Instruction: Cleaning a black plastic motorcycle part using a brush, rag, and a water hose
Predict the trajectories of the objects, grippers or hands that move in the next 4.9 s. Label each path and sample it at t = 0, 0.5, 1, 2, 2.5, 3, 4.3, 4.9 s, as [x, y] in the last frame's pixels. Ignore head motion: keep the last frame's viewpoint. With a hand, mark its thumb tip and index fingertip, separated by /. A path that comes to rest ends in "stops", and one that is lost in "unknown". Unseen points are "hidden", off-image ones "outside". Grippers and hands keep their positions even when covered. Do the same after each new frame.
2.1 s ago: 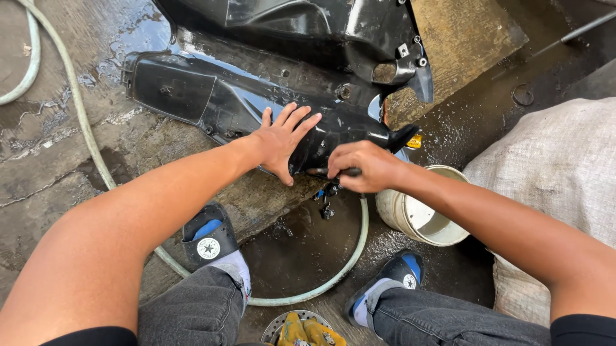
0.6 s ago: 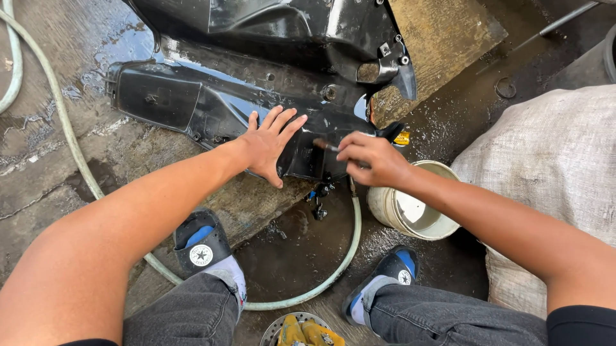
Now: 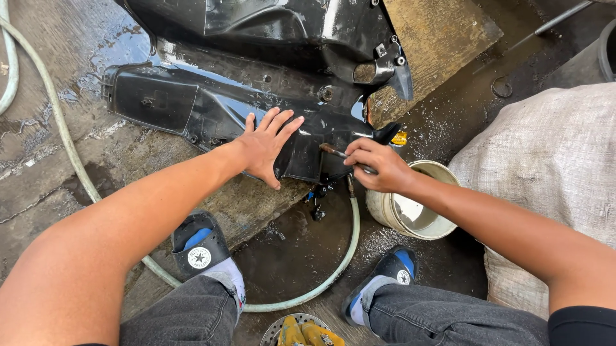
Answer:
black plastic motorcycle panel: [251, 74] [252, 73] [253, 72] [251, 70] [255, 72] [239, 65] [244, 59] [243, 51]
small dark-handled brush: [346, 157] [350, 165] [344, 166] [360, 134] [360, 135] [319, 174] [333, 109] [341, 100]
left hand: [277, 188]/[300, 119] [278, 188]/[301, 118] [278, 188]/[301, 117] [284, 182]/[295, 113] [249, 161]/[283, 115] [238, 159]/[271, 104] [264, 118]/[256, 85] [261, 121]/[259, 80]
right hand: [354, 168]/[350, 168] [355, 173]/[352, 173] [349, 171]/[345, 171] [358, 141]/[354, 135] [359, 144]/[355, 137] [322, 183]/[319, 181] [328, 140]/[326, 130] [339, 131]/[332, 119]

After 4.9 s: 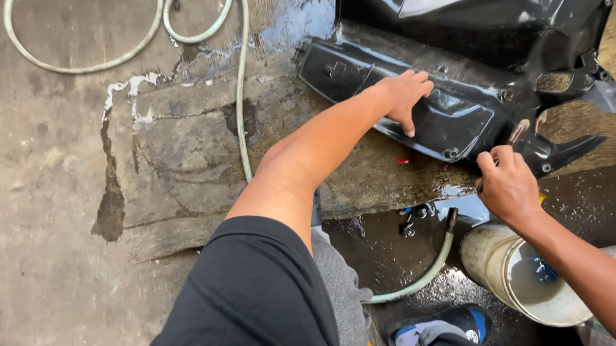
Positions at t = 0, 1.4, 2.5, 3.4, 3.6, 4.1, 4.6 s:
black plastic motorcycle panel: [425, 65] [423, 106] [422, 108] [419, 121] [417, 124] [417, 123] [405, 126]
small dark-handled brush: [508, 147] [525, 185] [533, 280] [532, 285] [536, 285] [542, 280] [541, 259]
left hand: [406, 135]/[425, 96] [400, 169]/[404, 126] [394, 189]/[398, 176] [397, 199]/[397, 186] [398, 202]/[397, 189] [396, 204]/[397, 193] [358, 175]/[378, 138]
right hand: [486, 177]/[486, 162] [508, 197]/[508, 203] [522, 275]/[519, 271] [523, 288]/[517, 278] [530, 288]/[521, 278] [534, 282]/[526, 276] [527, 260]/[534, 252]

